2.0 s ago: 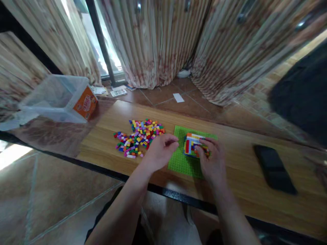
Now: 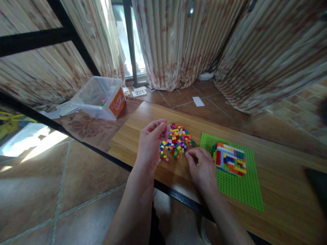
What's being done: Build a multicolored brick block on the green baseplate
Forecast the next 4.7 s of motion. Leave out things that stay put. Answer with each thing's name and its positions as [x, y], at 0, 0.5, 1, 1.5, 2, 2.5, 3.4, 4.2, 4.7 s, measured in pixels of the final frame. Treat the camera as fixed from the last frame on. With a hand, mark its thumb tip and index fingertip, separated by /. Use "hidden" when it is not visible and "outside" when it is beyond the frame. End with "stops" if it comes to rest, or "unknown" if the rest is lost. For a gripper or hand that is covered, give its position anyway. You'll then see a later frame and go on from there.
small lime green brick: hidden hidden [182, 153] [184, 151] [206, 148] [226, 161] [227, 162] [225, 159] hidden
left hand: [168, 123]/[167, 123] [176, 126]/[175, 126] [178, 127]/[175, 127] [178, 126]/[175, 126] [184, 128]/[179, 129] [186, 131]/[183, 131] [186, 131]/[183, 131] [186, 131]/[182, 130] [179, 129]/[179, 129]
right hand: [188, 154]/[187, 156] [190, 154]/[187, 157] [185, 154]/[182, 146] [186, 153]/[182, 148] [209, 152]/[205, 148] [228, 163]/[226, 160] [227, 162]/[227, 162] [228, 156]/[236, 148] [229, 157]/[235, 148]

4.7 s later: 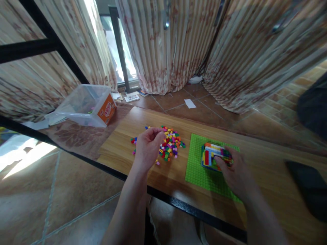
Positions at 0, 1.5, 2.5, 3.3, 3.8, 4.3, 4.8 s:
small dark green brick: hidden [169, 157] [198, 160] [213, 156] [212, 156] [212, 156] [219, 159]
left hand: [166, 132]/[166, 132] [107, 124]/[111, 123] [155, 129]/[156, 129] [201, 158]/[206, 158] [201, 163]/[204, 163] stops
right hand: [216, 156]/[222, 147] [169, 159]/[170, 155] [199, 164]/[197, 160] [213, 158]/[209, 156] [209, 157]/[207, 156] [209, 157]/[208, 155] [224, 162]/[214, 159]

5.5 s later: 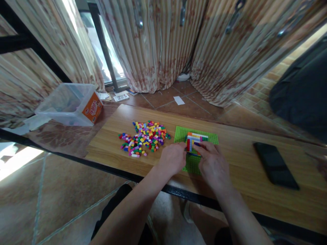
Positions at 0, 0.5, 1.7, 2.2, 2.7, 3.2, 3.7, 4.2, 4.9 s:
small blue brick: hidden hidden [163, 144] [196, 144] [193, 147] stops
left hand: [184, 152]/[185, 152] [167, 134]/[171, 134] [147, 125]/[149, 125] [156, 127]/[158, 126] [159, 127]/[161, 126] [158, 127]/[160, 126] [158, 127]/[160, 127] [159, 127]/[160, 127] [161, 129]/[163, 127]
right hand: [204, 154]/[191, 147] [198, 150]/[193, 146] [164, 146]/[161, 147] [198, 145]/[197, 144] [194, 148]/[192, 148] stops

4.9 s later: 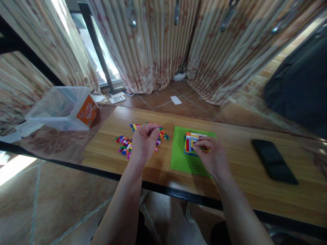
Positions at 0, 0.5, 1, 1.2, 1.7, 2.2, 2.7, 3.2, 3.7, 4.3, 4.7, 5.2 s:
left hand: [160, 130]/[162, 129] [172, 140]/[173, 139] [190, 140]/[185, 129] [194, 142]/[189, 130] [194, 144]/[191, 133] [198, 146]/[190, 133] [197, 155]/[189, 141] [196, 184]/[191, 160] [189, 182]/[189, 157] [190, 180]/[188, 158] [191, 177]/[191, 161] [195, 179]/[191, 163]
right hand: [194, 146]/[193, 147] [216, 136]/[211, 136] [207, 131]/[202, 128] [202, 136]/[200, 128] [203, 139]/[200, 131] [204, 139]/[202, 132] [202, 147]/[201, 140] [202, 143]/[200, 141] [143, 127]/[142, 126] [145, 128]/[146, 129] [146, 134]/[144, 132] [151, 131]/[150, 131]

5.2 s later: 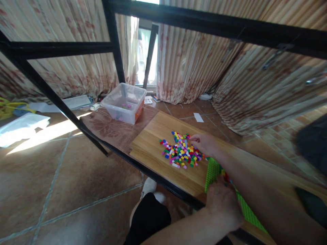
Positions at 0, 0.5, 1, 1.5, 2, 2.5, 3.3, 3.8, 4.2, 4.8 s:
long light blue brick: hidden [184, 140] [194, 134] [277, 204] [246, 189] [240, 185] stops
left hand: [242, 206]/[234, 187] [239, 203]/[233, 189] [240, 204]/[234, 187] [226, 184]/[227, 182] [234, 185]/[242, 174] [236, 185]/[242, 180] [238, 183]/[242, 184] [237, 182]/[240, 186] [227, 180]/[238, 181] [222, 184]/[230, 173]
right hand: [192, 142]/[189, 142] [186, 144]/[183, 142] [195, 137]/[191, 133] [288, 208]/[285, 206] [260, 195]/[256, 191] [253, 192]/[250, 189] [257, 189]/[248, 185] [253, 187]/[246, 183] [257, 185]/[245, 182] [239, 179]/[238, 174]

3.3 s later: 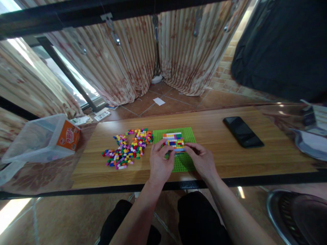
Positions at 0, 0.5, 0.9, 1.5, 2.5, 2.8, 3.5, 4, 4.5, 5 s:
small pink brick: [131, 163] [131, 163] [131, 163] [131, 163] [132, 165] [133, 166] [147, 156] [170, 146] [171, 147] [169, 150]
left hand: [172, 151]/[174, 151] [171, 151]/[173, 153] [164, 155]/[169, 151] [165, 159]/[166, 146] [118, 151]/[119, 143] [105, 153]/[103, 145] [122, 145]/[122, 141] [151, 146]/[154, 143] [154, 146]/[158, 144] [155, 147]/[159, 144]
right hand: [185, 147]/[184, 146] [183, 147]/[182, 146] [183, 144]/[183, 144] [174, 147]/[179, 140] [138, 165]/[137, 165] [131, 166]/[134, 162] [145, 158]/[145, 157] [172, 149]/[169, 147] [172, 149]/[170, 150] [169, 151]/[167, 153]

